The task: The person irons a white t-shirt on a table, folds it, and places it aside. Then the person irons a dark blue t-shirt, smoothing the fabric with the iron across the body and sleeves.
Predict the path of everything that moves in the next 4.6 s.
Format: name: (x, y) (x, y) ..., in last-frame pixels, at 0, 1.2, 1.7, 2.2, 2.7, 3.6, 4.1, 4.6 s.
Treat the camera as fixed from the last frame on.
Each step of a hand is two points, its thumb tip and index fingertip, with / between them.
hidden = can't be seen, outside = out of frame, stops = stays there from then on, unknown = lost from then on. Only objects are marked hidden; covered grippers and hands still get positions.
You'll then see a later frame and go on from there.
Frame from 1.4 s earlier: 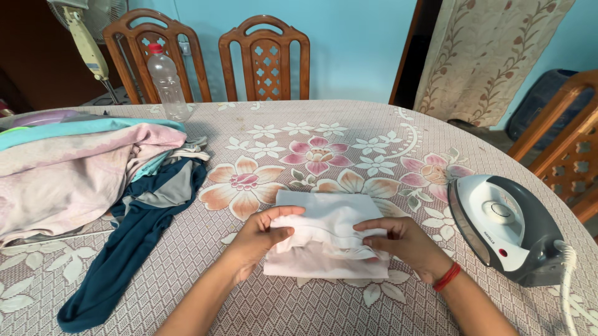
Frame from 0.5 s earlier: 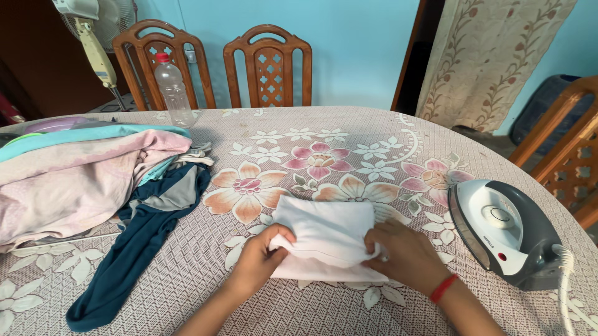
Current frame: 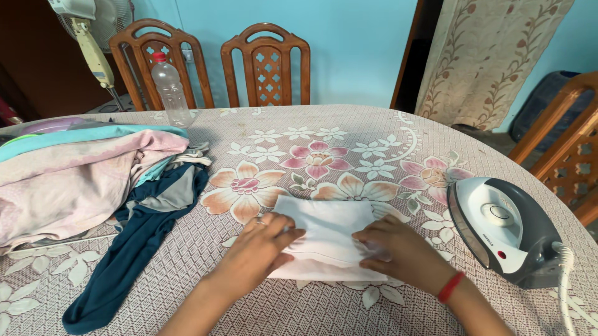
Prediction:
left hand: (286, 260)/(301, 234) (299, 252)/(298, 240) (275, 263)/(292, 251) (276, 281)/(287, 268) (312, 252)/(311, 242) (318, 240)/(311, 209) (289, 234)/(286, 212) (279, 229)/(278, 212)
right hand: (363, 264)/(355, 236) (356, 248)/(348, 229) (379, 270)/(363, 252) (384, 265)/(374, 265) (353, 239)/(348, 221) (335, 246)/(336, 224) (416, 210)/(420, 191) (498, 206)/(523, 198)

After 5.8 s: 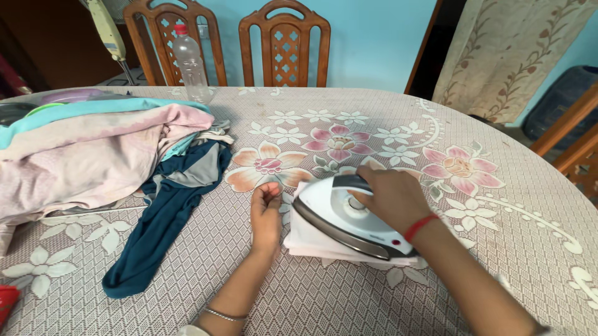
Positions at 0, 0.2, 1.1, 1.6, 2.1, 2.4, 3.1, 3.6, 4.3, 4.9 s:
white t-shirt: (318, 239) (318, 239) (335, 231) (366, 229) (391, 215) (398, 218) (350, 254) (329, 258) (323, 272) (323, 272)
white and grey electric iron: (353, 215) (366, 228) (373, 207) (422, 226) (481, 203) (508, 199) (398, 225) (352, 209) (333, 225) (344, 243)
left hand: (277, 197)/(276, 185) (278, 197)/(277, 186) (301, 208)/(299, 193) (347, 268)/(344, 244) (360, 234)/(360, 219) (345, 184)/(345, 189) (301, 236)/(296, 223) (288, 237)/(282, 230) (261, 200)/(256, 211) (260, 194)/(259, 202)
right hand: (350, 194)/(359, 179) (369, 214)/(372, 192) (384, 190)/(387, 174) (430, 205)/(435, 188) (490, 189)/(510, 181) (509, 185)/(532, 181) (388, 213)/(395, 190) (340, 187)/(361, 179) (323, 199)/(345, 189) (342, 228)/(356, 211)

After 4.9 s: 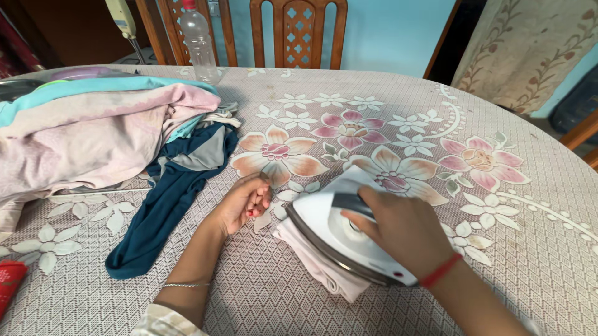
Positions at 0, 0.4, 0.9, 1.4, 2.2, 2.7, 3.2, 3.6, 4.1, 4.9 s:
white t-shirt: (325, 266) (325, 266) (349, 239) (364, 238) (276, 213) (27, 289) outside outside outside outside
white and grey electric iron: (348, 231) (382, 226) (409, 205) (495, 226) outside stops
dark blue t-shirt: (175, 188) (175, 188) (175, 188) (175, 188) (175, 188) (175, 188) (175, 188) (175, 188) (175, 188) (189, 181)
left hand: (268, 181)/(266, 189) (296, 195)/(284, 211) (308, 226)/(294, 221) (320, 220)/(301, 220) (255, 179)/(256, 169) unknown
right hand: (348, 218)/(364, 202) (383, 204)/(402, 189) (395, 176)/(416, 167) (478, 191)/(505, 194) (401, 203)/(403, 184) (393, 212)/(394, 191) (392, 210)/(393, 189) (390, 214)/(390, 193) (391, 215)/(392, 194) (381, 218)/(382, 206)

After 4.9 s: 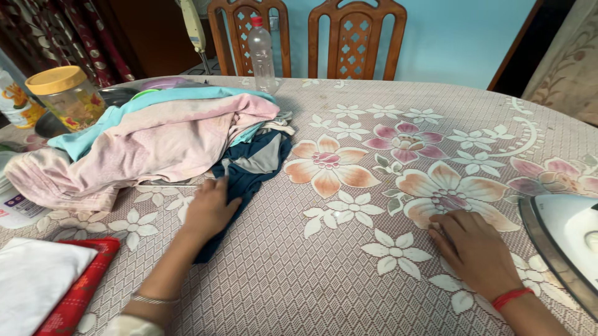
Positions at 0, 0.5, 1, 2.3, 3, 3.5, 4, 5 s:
dark blue t-shirt: (245, 179) (263, 180) (262, 107) (418, 254) (395, 225) (464, 227) (488, 211) (394, 197)
left hand: (240, 201)/(223, 177) (316, 201)/(316, 177) (238, 81)/(227, 69) (294, 194)/(303, 165) (306, 154)/(314, 158) (297, 148)/(308, 158) (189, 129)/(205, 125) (283, 225)/(284, 222)
right hand: (433, 236)/(435, 223) (430, 236)/(432, 223) (429, 242)/(429, 226) (542, 224)/(536, 198) (475, 240)/(476, 222) outside outside (513, 231)/(513, 235)

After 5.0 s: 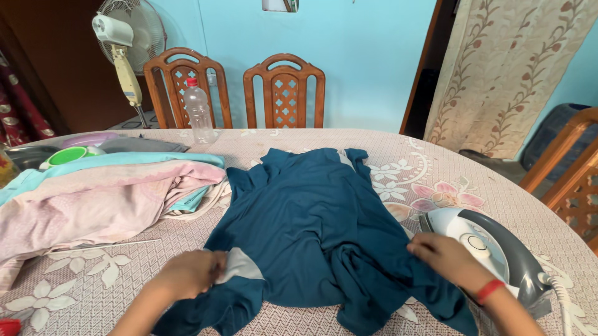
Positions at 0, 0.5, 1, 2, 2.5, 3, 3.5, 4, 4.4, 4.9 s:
dark blue t-shirt: (313, 233) (314, 237) (317, 237) (322, 223) (324, 227) (313, 256) (318, 215) (319, 245) (333, 276) (333, 121)
left hand: (217, 276)/(219, 273) (230, 280)/(223, 280) (232, 274)/(234, 264) (316, 307)/(316, 291) (189, 223)/(201, 211) (212, 323)/(200, 312) (194, 231)/(197, 224) (211, 265)/(220, 241) (160, 296)/(162, 288) (202, 125)/(192, 82)
right hand: (410, 248)/(413, 251) (426, 236)/(423, 249) (420, 238)/(422, 255) (412, 268)/(424, 265) (470, 214)/(452, 212) (433, 309)/(450, 308) (478, 207)/(490, 184) (486, 226)/(484, 229) (514, 234)/(488, 228) (498, 100)/(507, 72)

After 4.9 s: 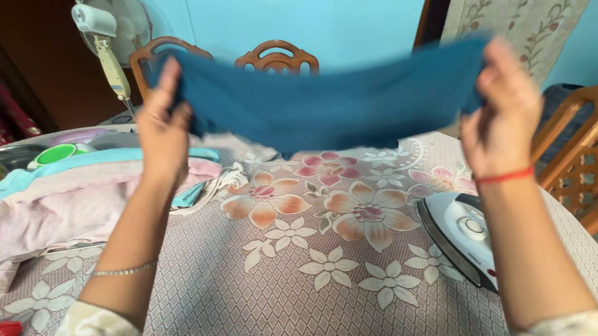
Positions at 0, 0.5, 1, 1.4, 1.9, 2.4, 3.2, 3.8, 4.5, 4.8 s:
white and grey electric iron: (460, 235) (460, 235) (460, 235) (460, 235) (460, 235) (460, 235) (460, 235) (449, 232) (381, 235) (386, 239)
dark blue t-shirt: (322, 107) (310, 206) (307, 230) (312, 225) (307, 217) (305, 217) (300, 232) (303, 230) (287, 224) (289, 224)
left hand: (188, 115)/(174, 71) (209, 264)/(215, 222) (201, 218)/(209, 218) (249, 195)/(250, 202) (213, 178)/(183, 145) (218, 269)/(189, 264) (175, 331)/(144, 329) (206, 219)/(195, 215) (312, 333)/(316, 306) (308, 313)/(311, 297)
right hand: (486, 81)/(494, 52) (438, 233)/(424, 231) (384, 233)/(386, 226) (339, 248)/(337, 234) (339, 247)/(336, 234) (349, 262)/(359, 253) (370, 238)/(372, 230) (457, 215)/(473, 201) (389, 221)/(397, 203) (386, 218)/(395, 201)

